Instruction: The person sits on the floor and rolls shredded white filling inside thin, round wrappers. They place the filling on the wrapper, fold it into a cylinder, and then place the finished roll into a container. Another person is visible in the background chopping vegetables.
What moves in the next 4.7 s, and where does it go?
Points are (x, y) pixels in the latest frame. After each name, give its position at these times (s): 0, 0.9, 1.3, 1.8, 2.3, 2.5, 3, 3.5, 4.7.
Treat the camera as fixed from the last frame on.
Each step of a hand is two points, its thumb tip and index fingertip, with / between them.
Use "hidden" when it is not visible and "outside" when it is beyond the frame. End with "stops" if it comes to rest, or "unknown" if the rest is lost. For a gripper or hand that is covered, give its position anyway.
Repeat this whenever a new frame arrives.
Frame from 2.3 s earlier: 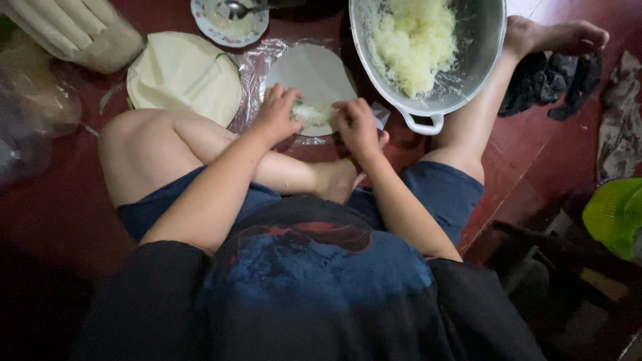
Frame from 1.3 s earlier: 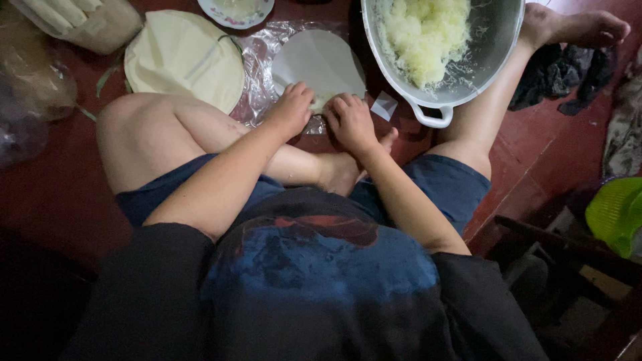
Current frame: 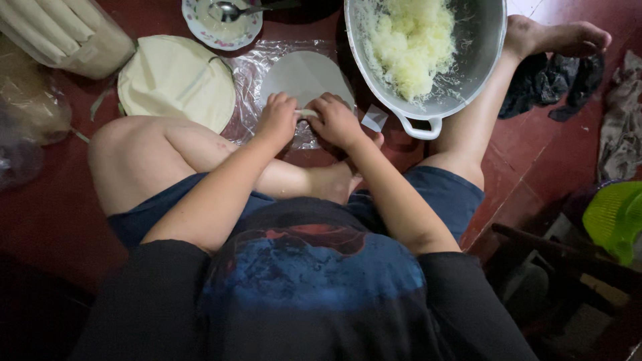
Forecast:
thin round wrapper with filling (spring roll): (306, 92) (303, 74) (305, 71) (308, 80) (308, 82) (309, 82) (307, 82) (308, 79) (309, 72)
left hand: (297, 115)/(294, 109) (330, 134)/(315, 90) (324, 133)/(316, 89) (327, 130)/(325, 87) (326, 134)/(334, 98) (328, 136)/(335, 98) (328, 133)/(336, 99) (321, 136)/(331, 102) (318, 128)/(319, 89)
right hand: (311, 120)/(311, 110) (318, 93)/(319, 88) (333, 92)/(334, 84) (342, 96)/(357, 79) (345, 103)/(354, 96) (347, 107)/(357, 96) (350, 95)/(353, 95) (349, 102)/(352, 99) (333, 94)/(329, 86)

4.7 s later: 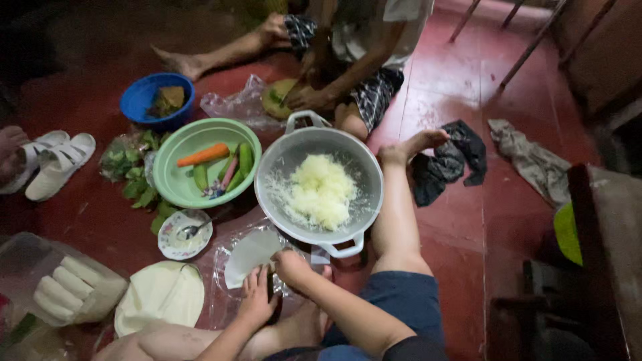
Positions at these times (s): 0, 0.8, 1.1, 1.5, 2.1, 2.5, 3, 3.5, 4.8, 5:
thin round wrapper with filling (spring roll): (253, 257) (249, 265) (250, 269) (257, 265) (250, 261) (250, 263) (275, 251) (270, 252) (252, 262) (251, 261)
left hand: (276, 296)/(264, 265) (248, 289)/(253, 290) (232, 291)/(231, 292) (253, 286)/(244, 279) (283, 302)/(258, 271) (286, 310)/(263, 273) (303, 308)/(281, 279) (295, 308)/(275, 282) (294, 304)/(274, 268) (296, 305)/(276, 269)
right hand: (277, 263)/(273, 259) (272, 273)/(271, 266) (270, 278)/(269, 271) (271, 278)/(269, 271) (268, 276)/(266, 268) (258, 273)/(256, 265) (199, 254)/(184, 242) (209, 250)/(196, 248) (261, 261)/(234, 249) (260, 256)/(237, 241)

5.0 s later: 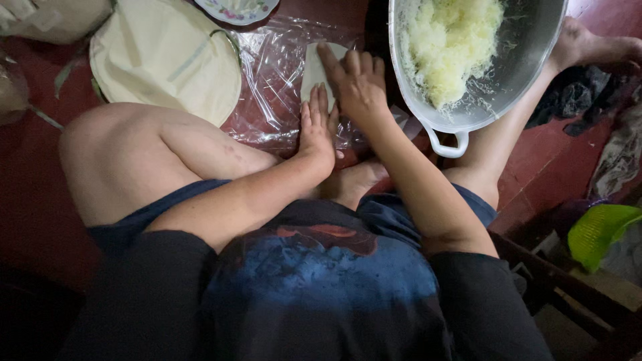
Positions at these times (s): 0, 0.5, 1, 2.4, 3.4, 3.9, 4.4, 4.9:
thin round wrapper with filling (spring roll): (318, 76) (318, 77) (318, 75) (315, 72) (323, 78) (330, 80) (321, 72) (344, 72)
left hand: (337, 152)/(336, 102) (337, 153)/(335, 102) (336, 152)/(335, 101) (339, 149)/(335, 104) (328, 131)/(336, 97) (328, 131)/(336, 96) (337, 144)/(337, 96) (345, 153)/(333, 106)
right hand: (337, 80)/(323, 41) (342, 86)/(331, 49) (338, 97)/(320, 63) (333, 78)/(326, 42) (351, 96)/(336, 59) (361, 106)/(357, 68) (347, 84)/(345, 35) (272, 17)/outside

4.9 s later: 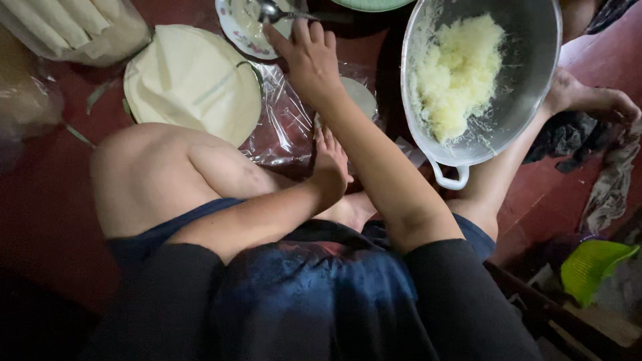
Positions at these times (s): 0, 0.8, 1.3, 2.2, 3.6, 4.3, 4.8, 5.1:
thin round wrapper with filling (spring roll): (353, 105) (345, 109) (354, 120) (359, 120) (350, 97) (316, 106) outside outside
left hand: (350, 180)/(341, 136) (339, 154)/(347, 123) (355, 174)/(351, 128) (338, 120)/(341, 115) (340, 90)/(328, 88) (317, 76)/(319, 77) outside outside
right hand: (292, 55)/(268, 25) (378, 138)/(373, 103) (363, 156)/(365, 140) (371, 133)/(367, 123) (357, 105)/(358, 95) (341, 130)/(342, 115) (339, 168)/(339, 152) (338, 171)/(337, 152)

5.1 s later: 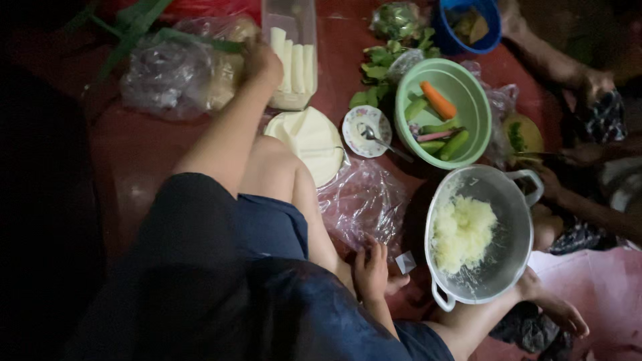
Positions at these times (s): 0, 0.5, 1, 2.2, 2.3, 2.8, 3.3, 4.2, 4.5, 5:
thin round wrapper with filling (spring roll): (277, 50) (263, 59) stops
thin round wrapper: (306, 142) (306, 142) (306, 142) (337, 183) (348, 212) (345, 243) (360, 209) stops
handful of shredded white filling: hidden hidden hidden hidden hidden hidden hidden hidden (456, 234) (496, 244)
left hand: (268, 53)/(257, 30) (242, 87)/(239, 87) (228, 96)/(230, 100) (325, 154)/(334, 161) (333, 184)/(346, 193) (350, 230)/(349, 232) (343, 205)/(341, 193) (337, 217)/(334, 215) (372, 216)/(377, 200) (458, 245)/(458, 251)
right hand: (362, 249)/(367, 236) (357, 246)/(364, 233) (355, 247)/(360, 234) (364, 248)/(359, 240) (377, 248)/(360, 236) (385, 246)/(390, 236) (394, 232)/(406, 219) (414, 232)/(424, 218) (444, 236)/(451, 221) (486, 247)/(492, 240)

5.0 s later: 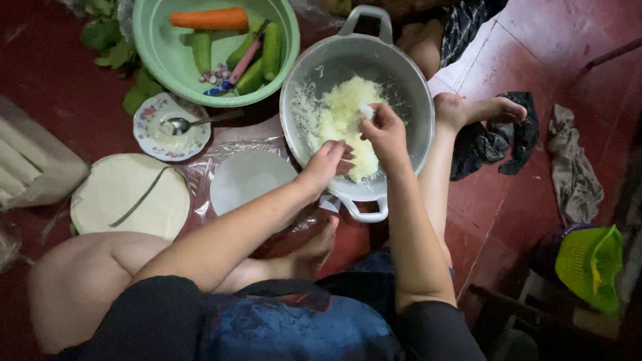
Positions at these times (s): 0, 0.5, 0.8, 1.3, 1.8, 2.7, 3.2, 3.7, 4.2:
handful of shredded white filling: (367, 112) (362, 143) (376, 131) (377, 138) (376, 138) (404, 135) (256, 214) (238, 216) (242, 214)
left hand: (340, 144)/(349, 147) (336, 145)/(342, 154) (351, 142)/(365, 163) (333, 156)/(337, 158) (360, 119)/(376, 127) (341, 147)/(337, 125) (230, 196)/(241, 181) (226, 217)/(238, 201) (229, 214)/(222, 196)
right hand: (361, 123)/(363, 111) (357, 146)/(359, 137) (374, 137)/(375, 128) (368, 142)/(370, 133) (376, 140)/(379, 129) (392, 135)/(399, 126) (273, 224)/(252, 209) (242, 232)/(252, 214) (254, 229)/(266, 219)

